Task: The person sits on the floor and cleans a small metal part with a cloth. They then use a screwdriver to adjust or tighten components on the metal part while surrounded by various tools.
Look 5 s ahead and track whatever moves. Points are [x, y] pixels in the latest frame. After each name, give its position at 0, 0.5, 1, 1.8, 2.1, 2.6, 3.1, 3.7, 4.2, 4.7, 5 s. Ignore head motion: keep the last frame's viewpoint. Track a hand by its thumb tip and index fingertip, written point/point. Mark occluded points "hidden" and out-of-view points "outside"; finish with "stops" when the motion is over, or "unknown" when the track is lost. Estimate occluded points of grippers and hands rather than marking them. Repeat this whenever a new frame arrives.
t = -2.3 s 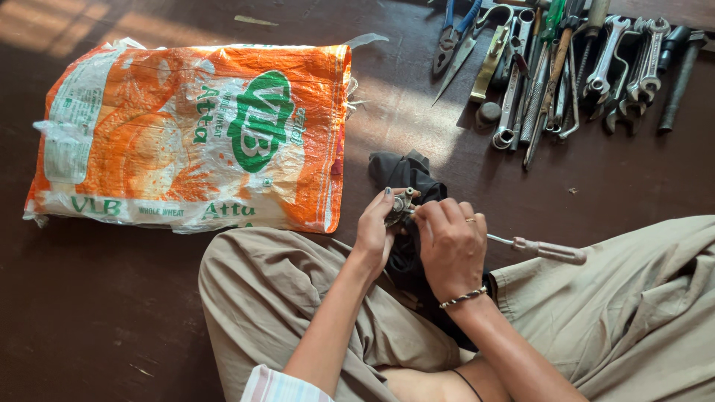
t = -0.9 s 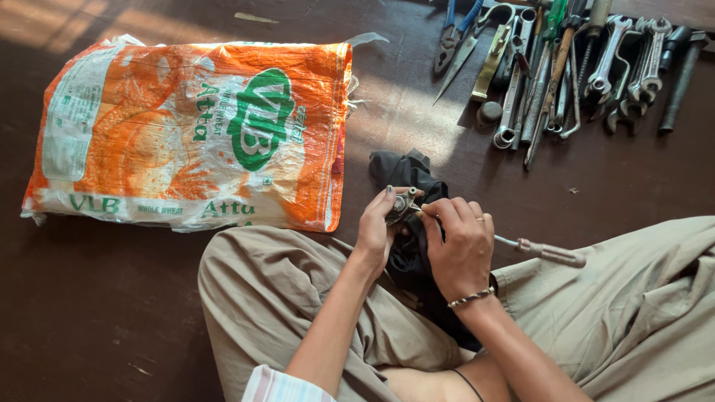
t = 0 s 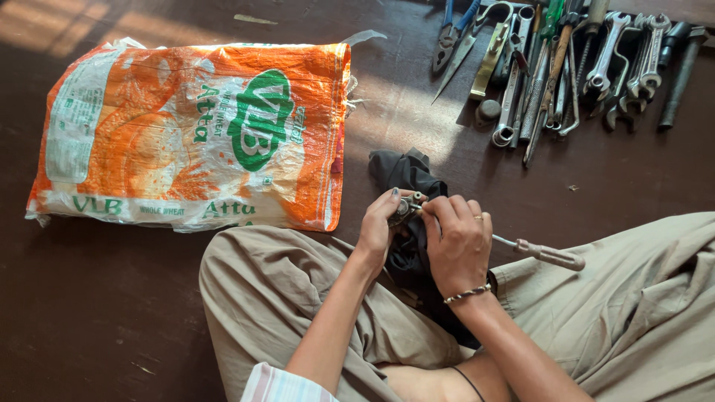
small metal part: [404, 207] [407, 203] [407, 205] [407, 205] [406, 203] [408, 203] [409, 203] [399, 203] [387, 198] [396, 198] [395, 205]
screwdriver with pale pink handle: [504, 240] [512, 230] [509, 234] [511, 233] [506, 238] [499, 246] [503, 239] [490, 248] [479, 255] [492, 253] [502, 236]
left hand: [395, 191]/[419, 195] [394, 190]/[417, 194] [397, 191]/[418, 194] [396, 191]/[419, 197] [394, 189]/[417, 191] [398, 190]/[419, 191] [397, 189]/[419, 192] [390, 187]/[403, 173] [365, 178]/[382, 174] [390, 181]/[405, 177] [385, 181]/[404, 179]
right hand: [423, 209]/[429, 213] [423, 207]/[429, 209] [425, 206]/[429, 209] [426, 207]/[430, 208] [427, 207]/[432, 205] [426, 206]/[430, 205] [428, 203]/[437, 204] [421, 208]/[423, 204] [412, 214]/[414, 206] [426, 207]/[425, 200] [425, 210]/[423, 203]

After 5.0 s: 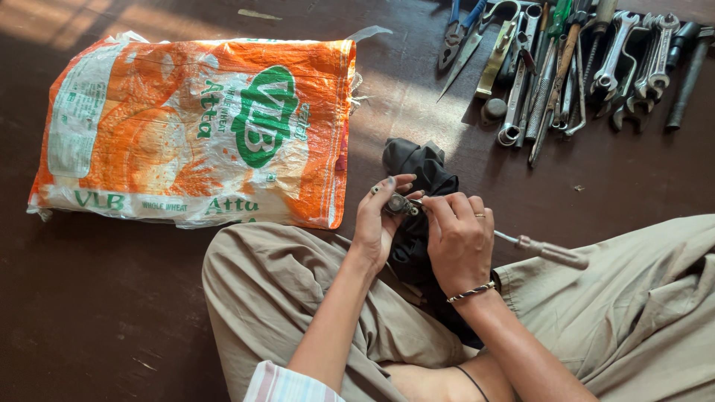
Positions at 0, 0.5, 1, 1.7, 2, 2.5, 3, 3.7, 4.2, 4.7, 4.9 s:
small metal part: [398, 204] [399, 207] [401, 207] [398, 205] [399, 207] [400, 205] [380, 201] [375, 200] [377, 199] [382, 196] [383, 196]
screwdriver with pale pink handle: [506, 237] [511, 229] [509, 227] [507, 229] [507, 236] [502, 240] [502, 243] [487, 242] [488, 243] [490, 238] [501, 235]
left hand: [388, 180]/[408, 179] [394, 178]/[416, 173] [394, 178]/[416, 176] [392, 177]/[414, 180] [388, 180]/[411, 178] [392, 177]/[413, 178] [399, 192]/[392, 174] [399, 195]/[390, 173] [399, 199]/[394, 173] [404, 201]/[400, 168] [406, 201]/[402, 169]
right hand: [429, 210]/[427, 203] [425, 210]/[425, 208] [424, 214]/[424, 213] [425, 214]/[421, 212] [427, 210]/[424, 208] [423, 212]/[423, 210] [428, 214]/[430, 210] [414, 218]/[414, 213] [414, 220]/[415, 215] [417, 219]/[422, 211] [431, 207]/[435, 203]

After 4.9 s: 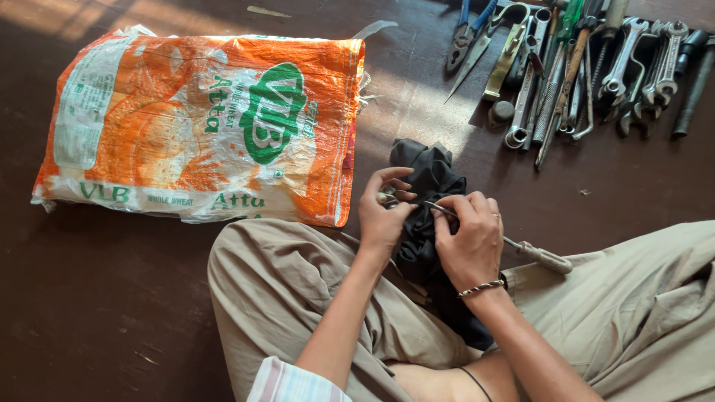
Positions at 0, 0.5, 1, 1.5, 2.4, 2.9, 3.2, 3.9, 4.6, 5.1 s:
small metal part: [389, 198] [406, 201] [418, 205] [424, 210] [415, 203] [419, 206] [422, 205] [406, 199] [378, 192] [396, 202]
screwdriver with pale pink handle: [508, 240] [502, 235] [508, 239] [509, 239] [509, 243] [509, 242] [510, 240] [510, 244] [494, 239] [493, 239]
left hand: [411, 203]/[409, 171] [416, 211]/[425, 173] [421, 217]/[439, 176] [423, 222]/[443, 176] [421, 212]/[425, 167] [422, 215]/[435, 170] [423, 218]/[438, 172] [423, 206]/[410, 165] [400, 195]/[383, 164] [380, 177]/[403, 168]

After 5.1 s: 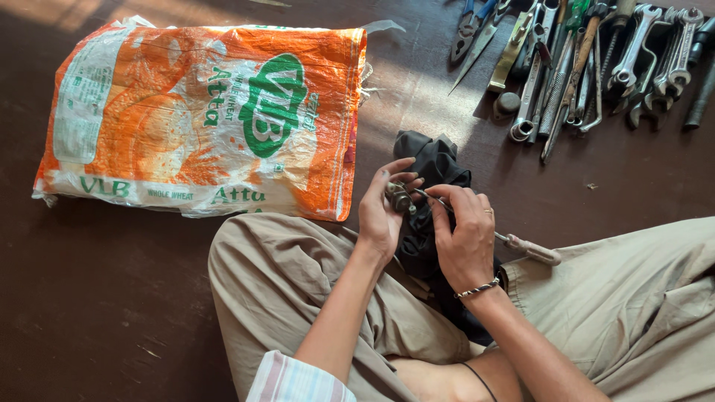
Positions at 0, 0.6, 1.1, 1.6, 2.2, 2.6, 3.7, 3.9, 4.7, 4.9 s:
small metal part: [399, 197] [398, 197] [415, 190] [428, 189] [425, 195] [419, 204] [429, 186] [432, 195] stops
screwdriver with pale pink handle: [498, 236] [504, 234] [506, 238] [511, 240] [528, 242] [510, 239] [529, 223] [544, 208] [537, 224] [536, 222]
left hand: [382, 171]/[406, 161] [370, 162]/[416, 182] [403, 168]/[413, 160] [436, 189]/[443, 170] [452, 203]/[417, 178] [412, 171]/[402, 155] [430, 205]/[435, 168] [432, 216]/[437, 176] stops
right hand: [433, 199]/[434, 193] [438, 198]/[438, 192] [441, 198]/[441, 190] [446, 194]/[448, 188] [471, 181]/[470, 170] [443, 192]/[440, 179] [457, 196]/[450, 189] [460, 200]/[452, 197] [452, 203]/[453, 198] [452, 203]/[452, 199]

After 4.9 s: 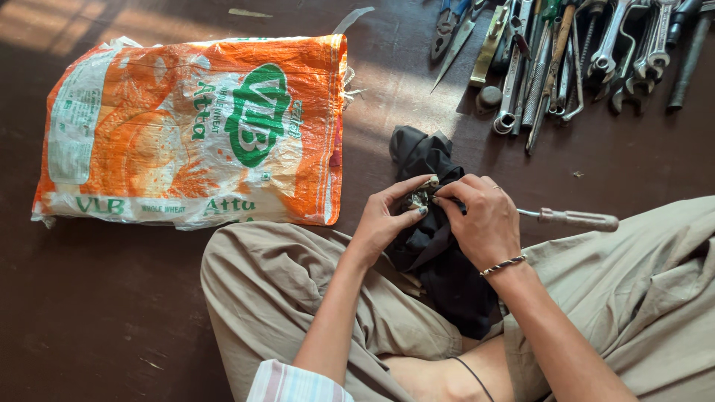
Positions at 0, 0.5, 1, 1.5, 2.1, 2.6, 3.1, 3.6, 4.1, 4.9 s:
screwdriver with pale pink handle: [526, 213] [524, 211] [527, 220] [527, 218] [525, 229] [528, 230] [527, 216] [524, 225] [522, 228] [517, 230]
left hand: [423, 217]/[429, 176] [421, 210]/[425, 174] [419, 205]/[424, 170] [421, 206]/[430, 172] [425, 209]/[426, 171] [424, 204]/[422, 168] [425, 211]/[421, 170] [426, 203]/[418, 171] [425, 203]/[413, 170] [430, 206]/[410, 177]

